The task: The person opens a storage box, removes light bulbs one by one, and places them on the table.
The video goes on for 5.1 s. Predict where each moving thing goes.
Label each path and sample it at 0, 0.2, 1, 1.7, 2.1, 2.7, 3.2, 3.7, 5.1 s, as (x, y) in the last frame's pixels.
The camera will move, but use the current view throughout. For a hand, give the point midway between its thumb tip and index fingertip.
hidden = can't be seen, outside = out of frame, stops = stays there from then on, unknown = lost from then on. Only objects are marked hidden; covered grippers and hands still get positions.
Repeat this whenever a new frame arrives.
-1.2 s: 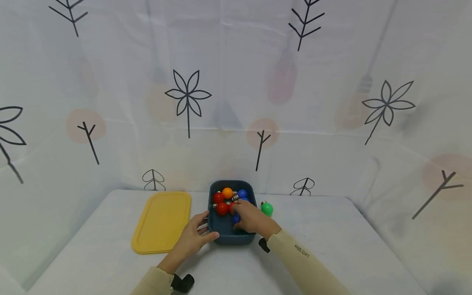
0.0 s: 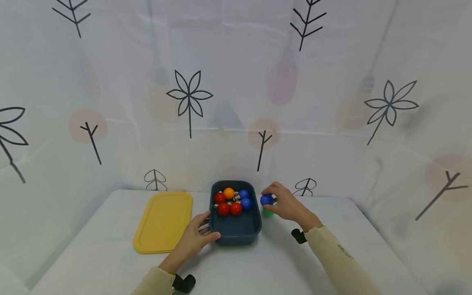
blue light bulb: (267, 200) (275, 200) (282, 207) (281, 210) (281, 211) (282, 210) (288, 212) stops
right hand: (269, 202) (277, 202) (285, 209) (284, 212) (284, 212) (283, 206) (266, 200) (250, 202) (237, 213)

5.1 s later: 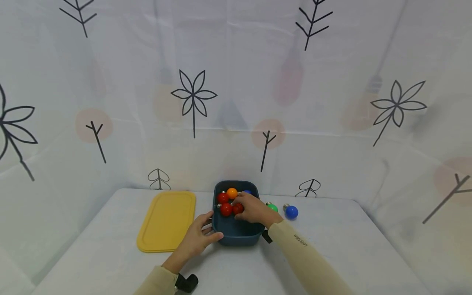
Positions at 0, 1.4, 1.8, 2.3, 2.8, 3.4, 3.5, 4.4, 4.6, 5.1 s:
red light bulb: (238, 208) (239, 210) (248, 204) (268, 197) (288, 197) (303, 203) (304, 203) (301, 212) stops
right hand: (240, 213) (241, 215) (249, 207) (270, 200) (289, 199) (305, 204) (306, 205) (304, 213) stops

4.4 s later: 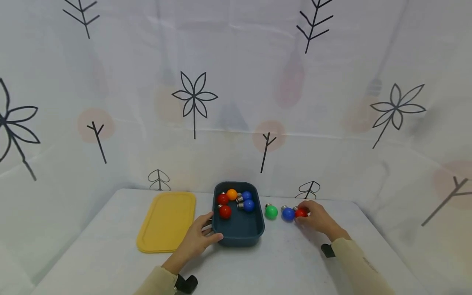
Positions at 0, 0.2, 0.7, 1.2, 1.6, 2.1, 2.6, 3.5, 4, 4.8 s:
blue light bulb: (249, 206) (249, 206) (249, 206) (249, 206) (249, 206) (249, 206) (249, 206) (245, 205) (242, 208) (239, 211)
right hand: (304, 215) (303, 216) (303, 215) (301, 210) (292, 205) (273, 204) (255, 204) (245, 208) (243, 213) (241, 217)

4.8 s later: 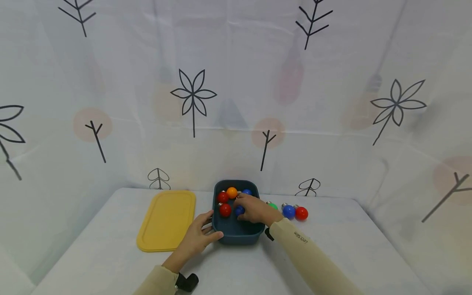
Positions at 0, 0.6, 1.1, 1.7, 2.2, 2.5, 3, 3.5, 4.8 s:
blue light bulb: (240, 210) (242, 207) (257, 200) (291, 203) (307, 204) (313, 208) (316, 211) stops
right hand: (241, 216) (243, 209) (259, 202) (292, 204) (310, 206) (316, 208) (319, 212) (318, 214) (317, 216)

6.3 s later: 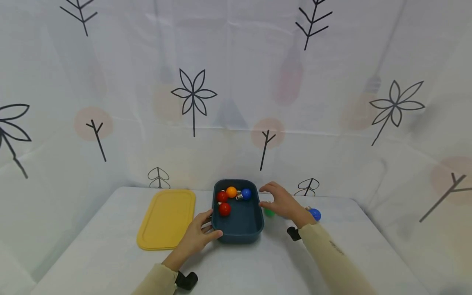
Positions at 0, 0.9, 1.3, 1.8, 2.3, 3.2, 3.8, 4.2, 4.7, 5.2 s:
red light bulb: (224, 209) (224, 209) (224, 209) (224, 208) (223, 208) (224, 203) (241, 199) (257, 203) (272, 211) (276, 219)
right hand: (266, 199) (235, 198) (229, 201) (226, 207) (226, 212) (227, 208) (243, 203) (259, 204) (273, 213) (278, 221)

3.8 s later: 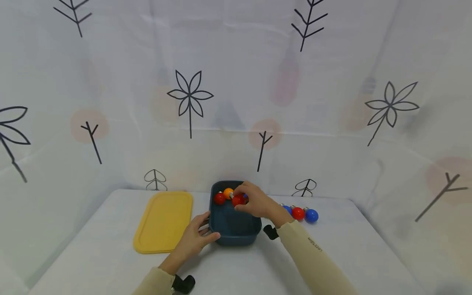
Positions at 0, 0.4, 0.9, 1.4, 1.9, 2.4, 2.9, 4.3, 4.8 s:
red light bulb: (238, 201) (254, 204) (269, 212) (273, 220) (275, 224) stops
right hand: (240, 204) (256, 206) (271, 214) (276, 222) (278, 227) (277, 227) (277, 227) (268, 210) (254, 201)

